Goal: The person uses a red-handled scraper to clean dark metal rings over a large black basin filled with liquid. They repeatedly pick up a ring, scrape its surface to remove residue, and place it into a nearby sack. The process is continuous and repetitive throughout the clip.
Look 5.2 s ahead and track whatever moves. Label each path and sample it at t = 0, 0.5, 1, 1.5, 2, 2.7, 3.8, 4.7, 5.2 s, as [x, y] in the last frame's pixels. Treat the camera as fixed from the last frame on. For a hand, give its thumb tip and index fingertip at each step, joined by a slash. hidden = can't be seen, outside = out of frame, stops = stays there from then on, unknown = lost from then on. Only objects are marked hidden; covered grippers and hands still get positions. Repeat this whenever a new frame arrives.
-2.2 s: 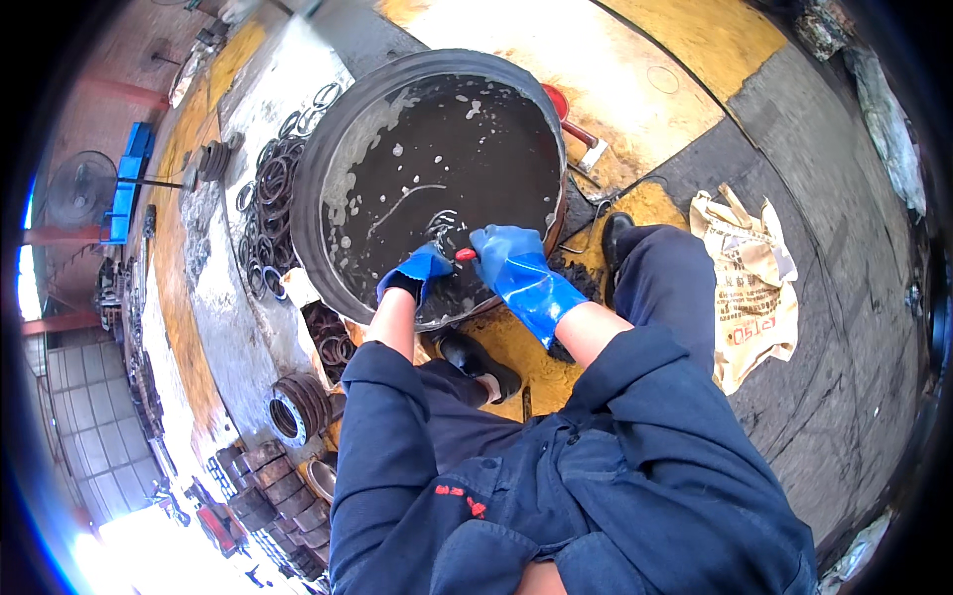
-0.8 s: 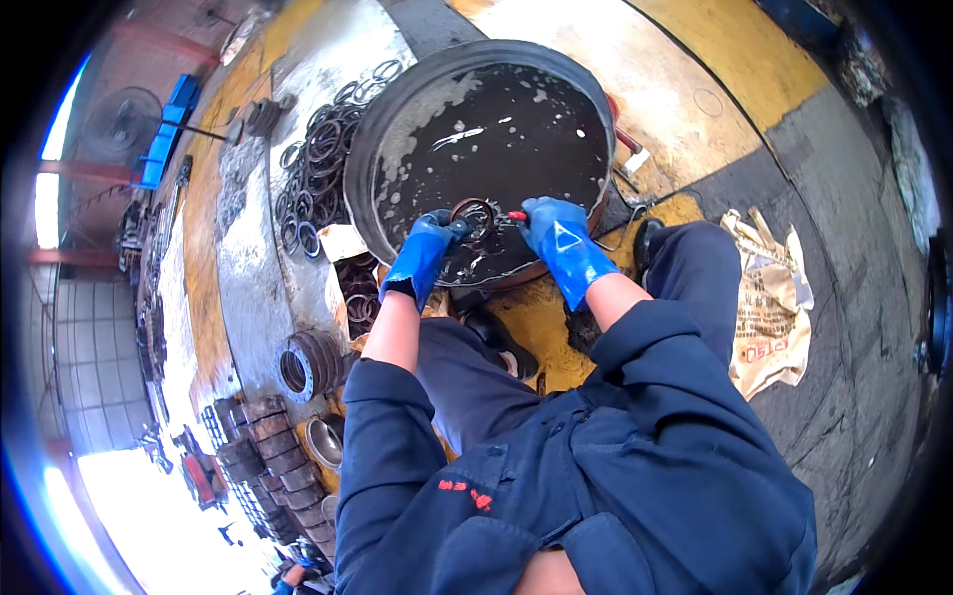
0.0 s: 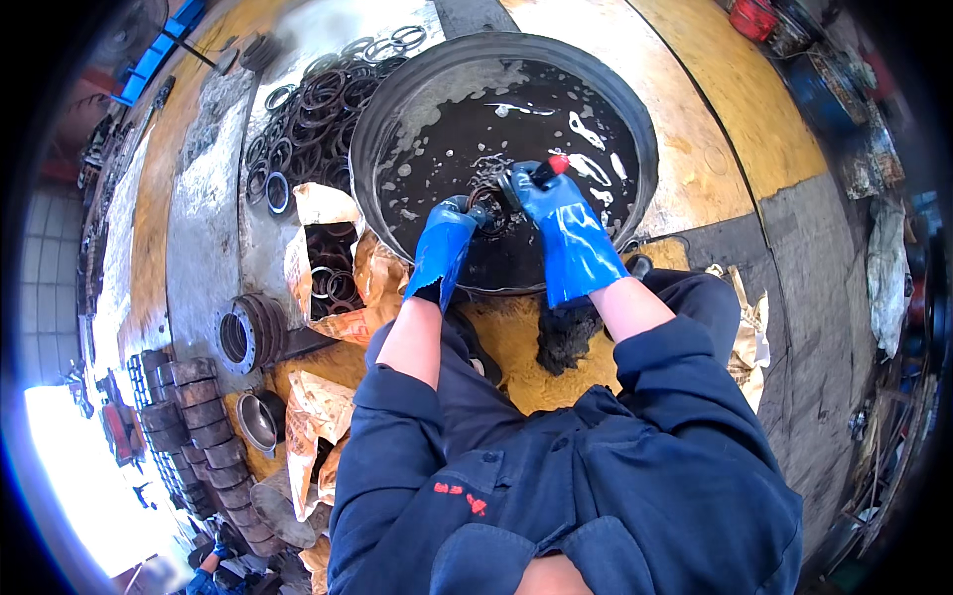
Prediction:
red-tipped black-handled brush: [527, 181] [513, 182] [522, 186] [491, 192] [529, 201] [535, 202] [522, 188] [547, 199] [499, 203]
reddish-brown metal ring: [487, 207] [473, 206] [469, 202] [473, 205] [477, 185] [509, 219] [479, 197] stops
left hand: [485, 211]/[490, 208] [466, 206]/[469, 203] [467, 200]/[464, 197] [468, 200]/[471, 199] [473, 186]/[470, 182] [499, 215]/[498, 206] [472, 199]/[475, 196] [473, 190]/[466, 187] [472, 193]/[476, 195]
right hand: [516, 173]/[514, 172] [499, 176]/[501, 172] [509, 182]/[510, 188] [491, 190]/[477, 172] [515, 192]/[519, 200] [531, 208]/[529, 198] [513, 193]/[509, 179] [531, 193]/[537, 196] [489, 210]/[493, 202]

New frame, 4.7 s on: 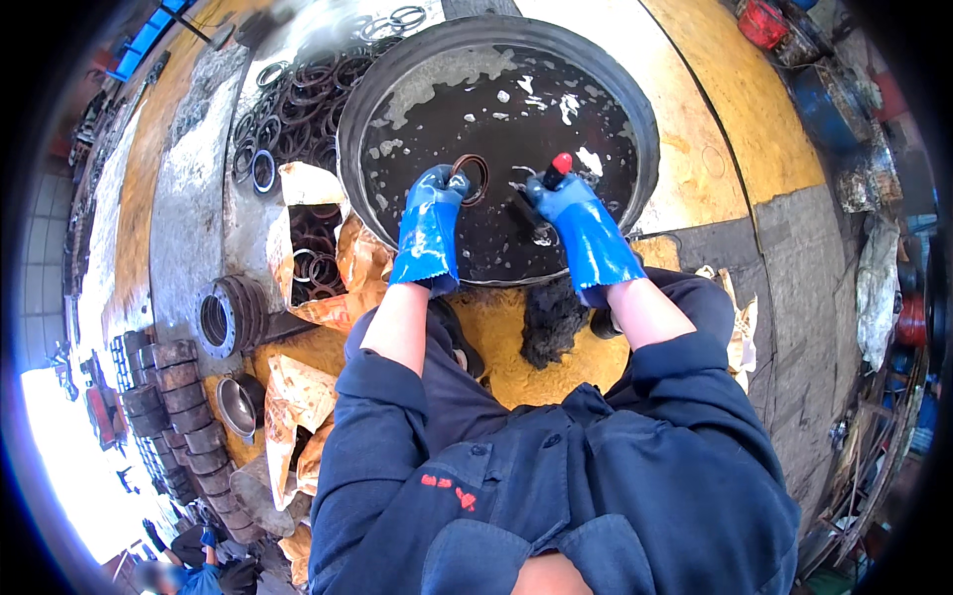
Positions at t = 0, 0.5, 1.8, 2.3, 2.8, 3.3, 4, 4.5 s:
red-tipped black-handled brush: [542, 190] [493, 192] [548, 182] [510, 208] [531, 178] [508, 196] [522, 165] [535, 173]
reddish-brown metal ring: [468, 178] [472, 178] [475, 167] [487, 192] [462, 177] [454, 178] [470, 180] [467, 176]
left hand: [466, 177]/[460, 174] [466, 180]/[469, 182] [457, 171]/[470, 168] [464, 181]/[477, 185] [447, 182]/[461, 178] [435, 189]/[451, 183] [467, 188]/[472, 180] [465, 177]/[464, 170]
right hand: [526, 183]/[532, 186] [482, 198]/[486, 190] [540, 159]/[536, 171] [521, 205]/[519, 199] [520, 173]/[516, 167] [499, 198]/[492, 187] [507, 162]/[506, 155] [531, 162]/[530, 169]

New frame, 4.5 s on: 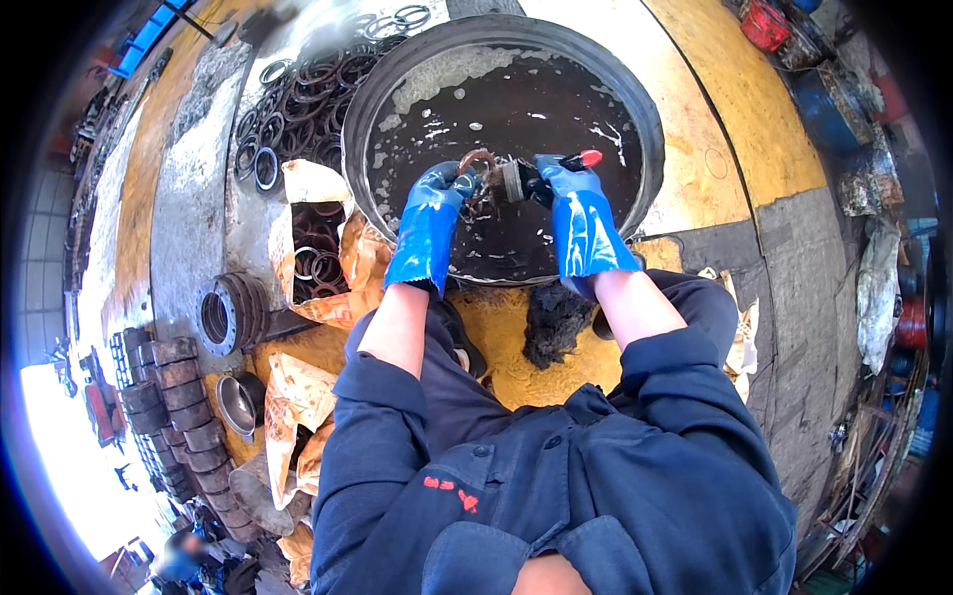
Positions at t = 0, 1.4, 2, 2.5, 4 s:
red-tipped black-handled brush: [542, 173] [533, 185] [562, 188] [553, 176] [564, 218]
reddish-brown metal ring: [475, 174] [487, 177] [468, 179] [478, 181] [299, 182]
left hand: [473, 175]/[472, 168] [486, 178]/[482, 176] [460, 176]/[467, 181] [442, 200]/[453, 191] [326, 180]/[315, 173]
right hand: [538, 162]/[538, 168] [523, 174]/[525, 179] [538, 181]/[545, 181] [540, 167]/[538, 163] [559, 215]/[565, 201]

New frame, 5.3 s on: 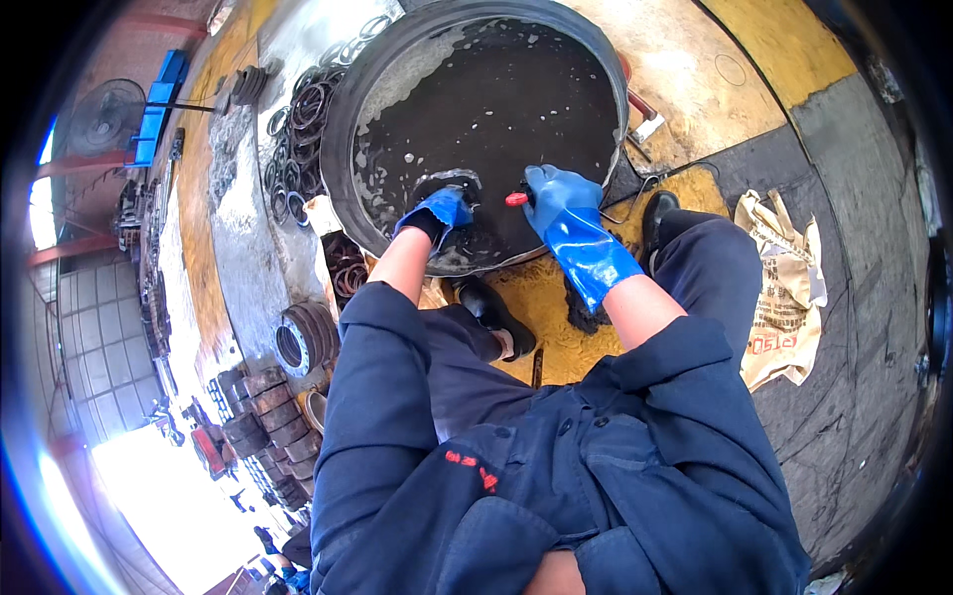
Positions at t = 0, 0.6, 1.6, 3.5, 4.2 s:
red-tipped black-handled brush: [526, 196] [544, 188] [496, 154] [501, 146] [528, 159]
black metal ring: hidden hidden [476, 182] [473, 170] [470, 163]
left hand: [497, 201]/[496, 187] [496, 205]/[493, 195] [471, 179]/[478, 171] [462, 170]/[469, 166] [460, 166]/[462, 162]
right hand: [558, 184]/[561, 167] [553, 190]/[555, 167] [477, 154]/[479, 148] [485, 149]/[485, 137] [514, 148]/[519, 162]

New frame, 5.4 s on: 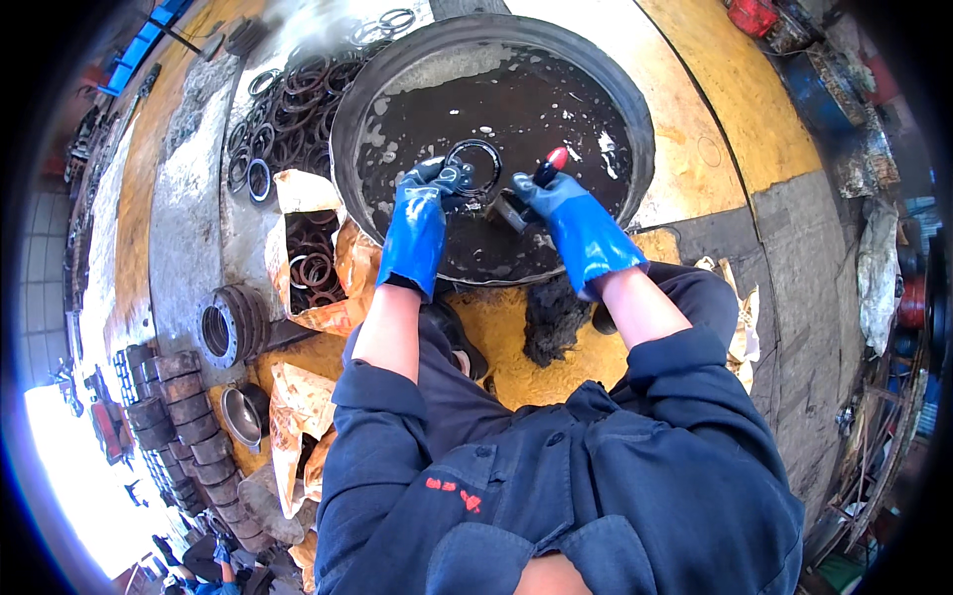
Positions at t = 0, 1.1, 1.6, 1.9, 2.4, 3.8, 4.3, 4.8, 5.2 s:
red-tipped black-handled brush: [530, 187] [496, 182] [507, 159] [522, 183] [494, 182] [525, 183] [510, 154] [536, 181] [519, 184]
black metal ring: [474, 168] [470, 193] [471, 182] [465, 175] [471, 184] [463, 172] [466, 179] [465, 159] [490, 196]
left hand: [456, 168]/[463, 164] [459, 187]/[467, 183] [464, 177]/[464, 176] [457, 170]/[454, 167] [466, 180]/[467, 176] [457, 171]/[451, 163] [461, 173]/[464, 167] [453, 163]/[460, 152] [479, 184]/[476, 156]
right hand: [512, 178]/[518, 190] [490, 181]/[482, 160] [496, 158]/[495, 146] [504, 183]/[509, 185] [493, 175]/[487, 159] [517, 172]/[510, 181] [498, 156]/[495, 142] [520, 168]/[522, 181] [515, 199]/[522, 189]

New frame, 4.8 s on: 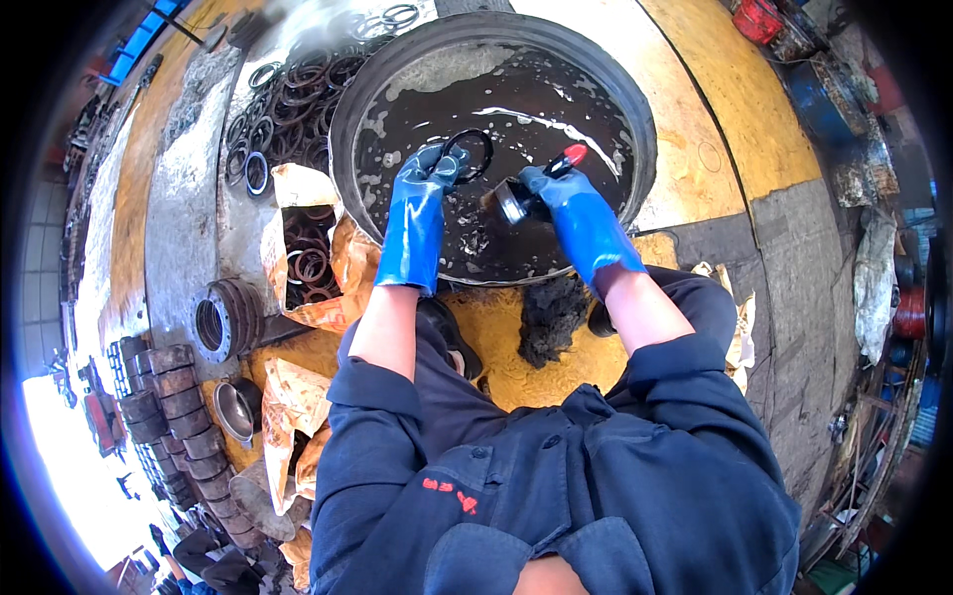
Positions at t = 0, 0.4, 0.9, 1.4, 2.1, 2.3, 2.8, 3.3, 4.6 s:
red-tipped black-handled brush: [538, 181] [521, 183] [529, 169] [525, 168] [545, 183] [541, 174] [513, 173] [504, 175] [522, 165]
black metal ring: [468, 156] [491, 195] [470, 186] [469, 178] [467, 170] [466, 171] [463, 174] [468, 179] [464, 172]
left hand: [455, 160]/[462, 149] [480, 183]/[478, 154] [462, 181]/[472, 182] [463, 177]/[468, 173] [463, 164]/[464, 164] [464, 168]/[464, 168] [456, 174]/[460, 176] [462, 176]/[469, 180] [464, 172]/[463, 170]
right hand: [522, 167]/[524, 180] [515, 198]/[523, 189] [513, 175]/[509, 159] [511, 173]/[508, 164] [538, 164]/[533, 178] [518, 169]/[519, 174] [509, 175]/[510, 161] [496, 180]/[496, 170] [511, 162]/[516, 163]

